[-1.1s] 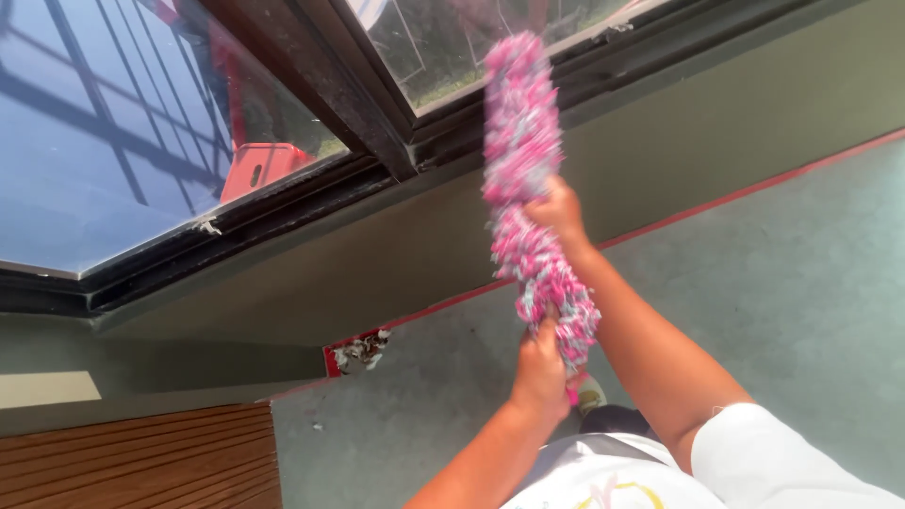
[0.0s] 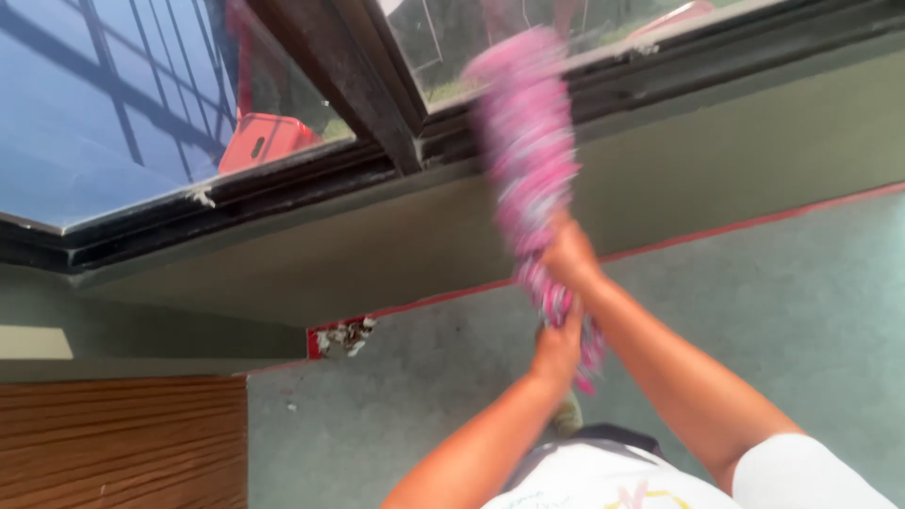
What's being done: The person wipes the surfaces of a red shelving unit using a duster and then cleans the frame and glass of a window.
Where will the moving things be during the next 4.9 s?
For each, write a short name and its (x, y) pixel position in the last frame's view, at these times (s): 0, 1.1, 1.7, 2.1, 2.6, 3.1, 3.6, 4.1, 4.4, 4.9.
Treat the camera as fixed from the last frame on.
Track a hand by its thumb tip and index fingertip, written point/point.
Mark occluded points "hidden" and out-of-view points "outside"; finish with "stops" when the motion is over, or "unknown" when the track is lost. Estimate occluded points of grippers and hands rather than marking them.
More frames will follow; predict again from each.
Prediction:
pink and gray fluffy duster: (537, 205) (549, 187) (505, 139) (538, 113) (638, 82) (718, 80) (721, 47) (800, 82) (816, 68) (845, 108)
left hand: (577, 306)/(580, 309) (517, 300)/(502, 288) (436, 258)/(437, 233) (463, 217)/(466, 198) (561, 156)/(554, 148) (606, 151)/(612, 130) (651, 141)/(640, 136) (705, 150)/(695, 147) (728, 158)/(714, 154) (740, 175)/(733, 172)
right hand: (553, 245)/(547, 218) (526, 225)/(538, 205) (470, 185)/(467, 175) (504, 150)/(505, 134) (604, 94)/(592, 86) (673, 97)/(674, 78) (693, 71)/(687, 60) (774, 85)/(761, 81) (781, 84)/(757, 83) (794, 122)/(772, 116)

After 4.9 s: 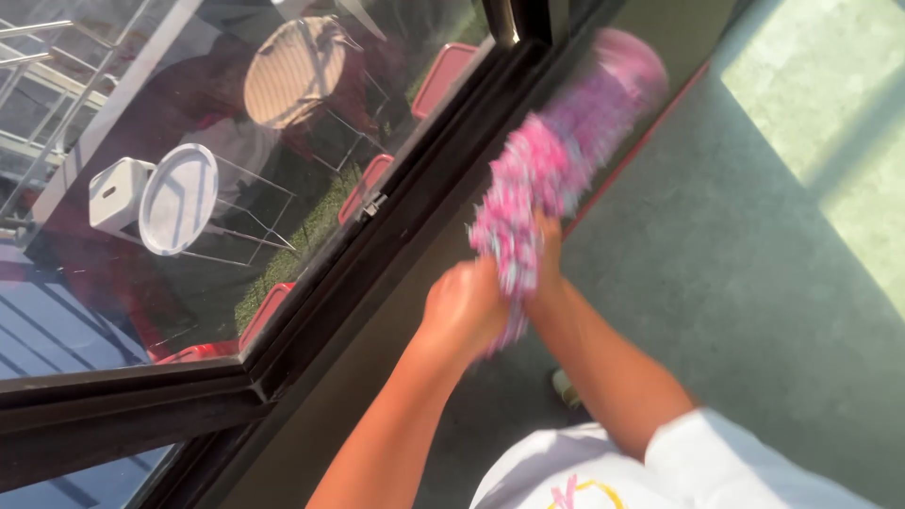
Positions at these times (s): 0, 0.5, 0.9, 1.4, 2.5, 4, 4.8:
pink and gray fluffy duster: (534, 177) (530, 192) (551, 168) (577, 226) (524, 328) (506, 238) (558, 194)
left hand: (493, 291)/(492, 280) (507, 299)/(503, 287) (553, 277)/(545, 265) (611, 338)/(611, 317) (587, 446)/(588, 424) (518, 331)/(542, 336) (591, 270)/(619, 274)
right hand: (511, 203)/(495, 201) (516, 216)/(503, 214) (547, 199)/(536, 197) (552, 253)/(541, 243) (546, 353)/(520, 335) (505, 246)/(502, 225) (555, 191)/(549, 171)

